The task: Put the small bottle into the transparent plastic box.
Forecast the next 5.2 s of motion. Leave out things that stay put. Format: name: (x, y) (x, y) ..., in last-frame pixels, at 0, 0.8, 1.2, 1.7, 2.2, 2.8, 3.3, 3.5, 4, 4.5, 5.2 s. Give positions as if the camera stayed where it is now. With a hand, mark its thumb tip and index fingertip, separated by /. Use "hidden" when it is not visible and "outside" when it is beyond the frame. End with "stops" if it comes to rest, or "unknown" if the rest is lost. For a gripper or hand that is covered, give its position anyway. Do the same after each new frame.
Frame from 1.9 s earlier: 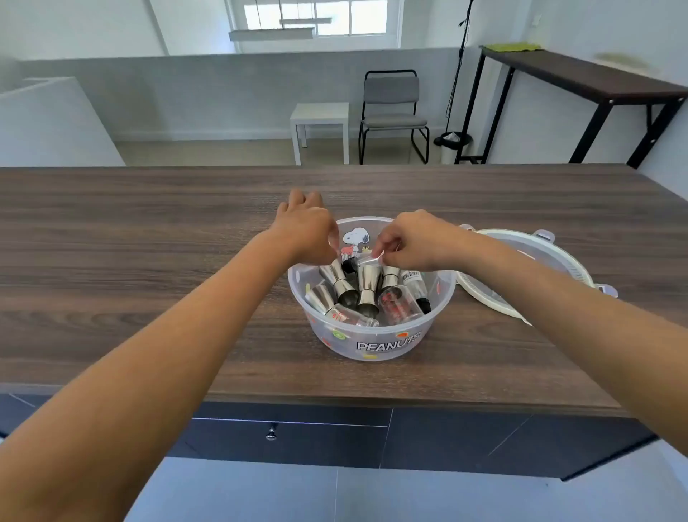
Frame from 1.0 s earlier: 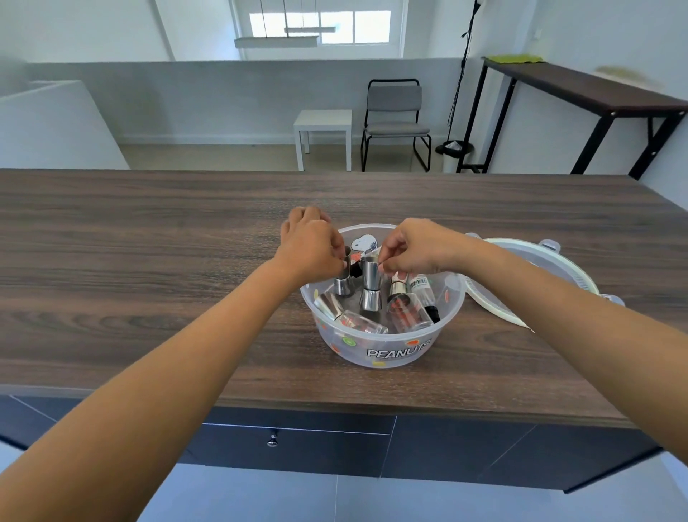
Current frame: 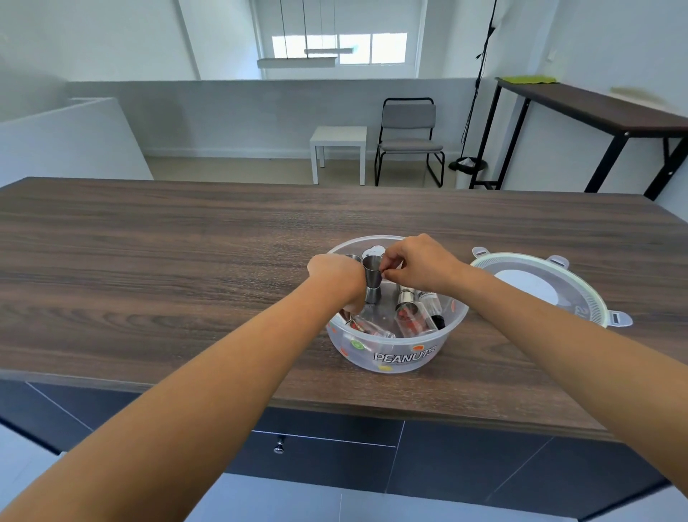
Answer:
steel jigger: (372, 279) (373, 280) (374, 282) (380, 274) (385, 274) stops
steel jigger: (406, 297) (406, 297) (406, 297) (406, 297) (414, 297) (416, 288) (399, 272) stops
small dropper bottle with black cap: hidden hidden (413, 257) (439, 253) (467, 241) (467, 247) (455, 248) (455, 246) (470, 239) (438, 255) (409, 271)
small dropper bottle with black cap: (432, 309) (432, 309) (432, 309) (432, 309) (432, 309) (432, 309) (432, 309) (432, 309) (433, 315) (390, 258) (368, 271)
left hand: (348, 296)/(349, 289) (336, 277)/(335, 283) (371, 276)/(370, 258) (371, 263)/(373, 250) (414, 279)/(400, 265) (413, 280)/(410, 274) (395, 259)/(389, 256) (396, 255)/(393, 246) (442, 297)/(426, 291) (404, 246)/(395, 255) (370, 263)/(369, 253)
right hand: (386, 272)/(381, 274) (398, 269)/(389, 259) (421, 267)/(430, 254) (440, 257)/(452, 231) (461, 245)/(459, 249) (458, 252)/(478, 210) (444, 254)/(461, 224) (449, 249)/(462, 225) (467, 243)/(477, 221) (442, 240)/(438, 234) (412, 251)/(415, 236)

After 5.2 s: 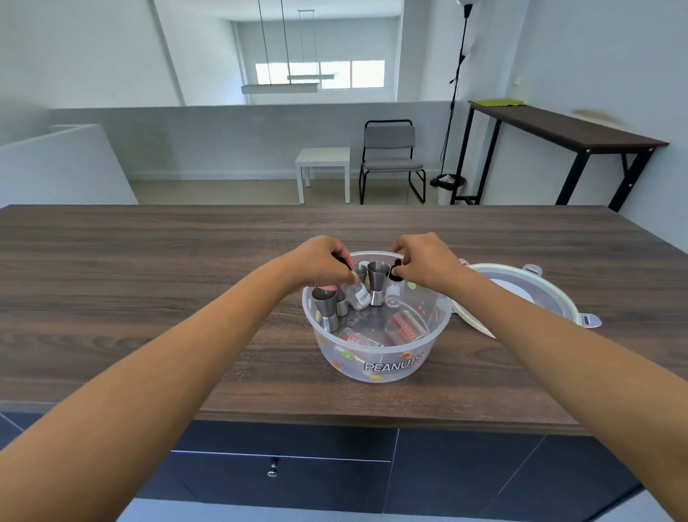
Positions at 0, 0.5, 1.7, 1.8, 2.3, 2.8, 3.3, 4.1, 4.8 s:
small dropper bottle with black cap: (355, 285) (419, 281) (421, 287) stops
shot glass with red print: (360, 340) (360, 340) (360, 338) (361, 335) (356, 320) (357, 308) stops
shot glass with red print: (403, 327) (403, 327) (406, 328) (405, 327) (394, 315) (384, 306) stops
left hand: (357, 278)/(355, 268) (413, 272)/(421, 265) (341, 336)/(361, 333) (342, 335)/(361, 336) (357, 332)/(361, 301) (362, 314)/(363, 290) (352, 301)/(355, 294) (435, 268)/(430, 258) (488, 281)/(480, 286)
right hand: (396, 265)/(398, 250) (447, 281)/(445, 286) (396, 319)/(383, 308) (395, 328)/(389, 319) (400, 308)/(393, 307) (394, 299)/(386, 299) (397, 296)/(385, 290) (469, 265)/(464, 255) (581, 322)/(575, 331)

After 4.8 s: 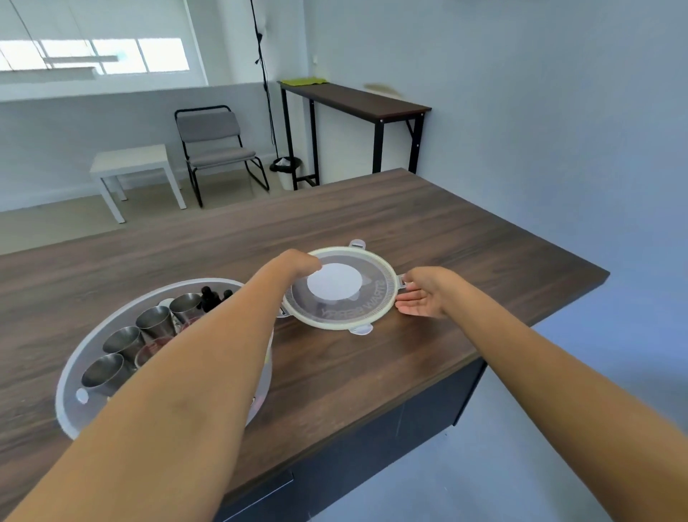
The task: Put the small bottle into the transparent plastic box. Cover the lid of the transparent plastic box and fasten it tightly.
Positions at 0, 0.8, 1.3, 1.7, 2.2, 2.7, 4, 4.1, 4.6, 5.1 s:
round plastic lid with clips: (339, 286) (353, 211) (290, 251) (172, 303) (172, 347) (167, 354) (171, 348) (175, 346) (166, 356) (165, 353)
left hand: (317, 272)/(313, 278) (283, 223)/(290, 214) (216, 240)/(216, 244) (77, 302)/(71, 311) (56, 362)/(57, 367) (64, 360)/(50, 377) (169, 315)/(172, 287) (175, 320)/(181, 292) stops
right hand: (400, 284)/(399, 292) (434, 223)/(417, 216) (361, 233)/(364, 222) (258, 263)/(265, 261) (258, 291)/(253, 289) (255, 292)/(247, 300) (211, 362)/(201, 333) (203, 415)/(190, 376) (208, 412)/(195, 376) (248, 333)/(260, 286)

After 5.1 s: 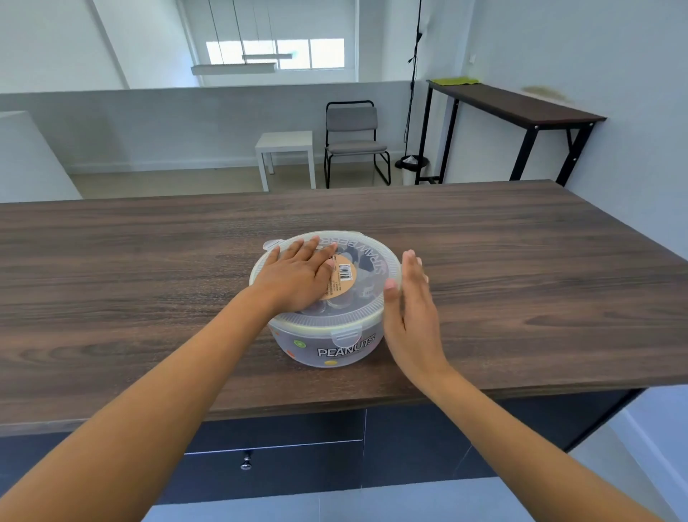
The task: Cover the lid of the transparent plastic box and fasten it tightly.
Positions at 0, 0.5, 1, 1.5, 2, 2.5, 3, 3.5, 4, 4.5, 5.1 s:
left hand: (329, 261)/(333, 240) (329, 261)/(333, 240) (317, 251)/(313, 241) (283, 247)/(275, 269) (288, 249)/(284, 255) (251, 318)/(273, 271) (256, 312)/(267, 277) (271, 298)/(282, 266) (324, 256)/(314, 236) (321, 256)/(314, 235) (321, 253)/(311, 231)
right hand: (387, 282)/(402, 249) (395, 283)/(403, 262) (365, 277)/(364, 244) (343, 293)/(320, 273) (344, 293)/(321, 272) (342, 294)/(318, 274) (343, 294)/(322, 271) (343, 295)/(321, 273) (350, 246)/(344, 226) (343, 244)/(340, 229) (350, 239)/(352, 216)

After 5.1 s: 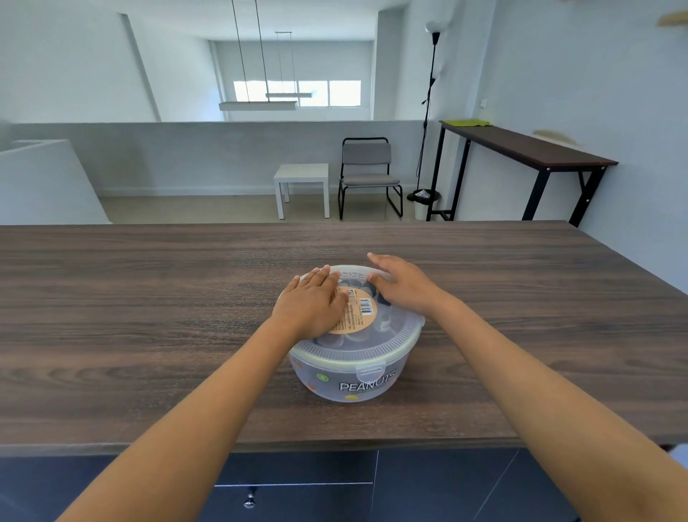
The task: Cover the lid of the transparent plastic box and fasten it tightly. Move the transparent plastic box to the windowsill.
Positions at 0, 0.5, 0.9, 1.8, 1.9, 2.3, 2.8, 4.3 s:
transparent Peanuts plastic box: (350, 339) (348, 339) (346, 338) (201, 302) (116, 329) hidden hidden hidden
round plastic lid with clips: (350, 313) (348, 310) (345, 308) (184, 259) (88, 283) hidden hidden hidden
left hand: (343, 288)/(333, 265) (302, 301)/(303, 327) (301, 303)/(305, 319) (80, 275)/(104, 294) outside/(1, 332) unknown
right hand: (372, 275)/(373, 252) (390, 309)/(397, 319) (387, 309)/(386, 318) (232, 256)/(248, 265) (159, 270)/(187, 278) unknown

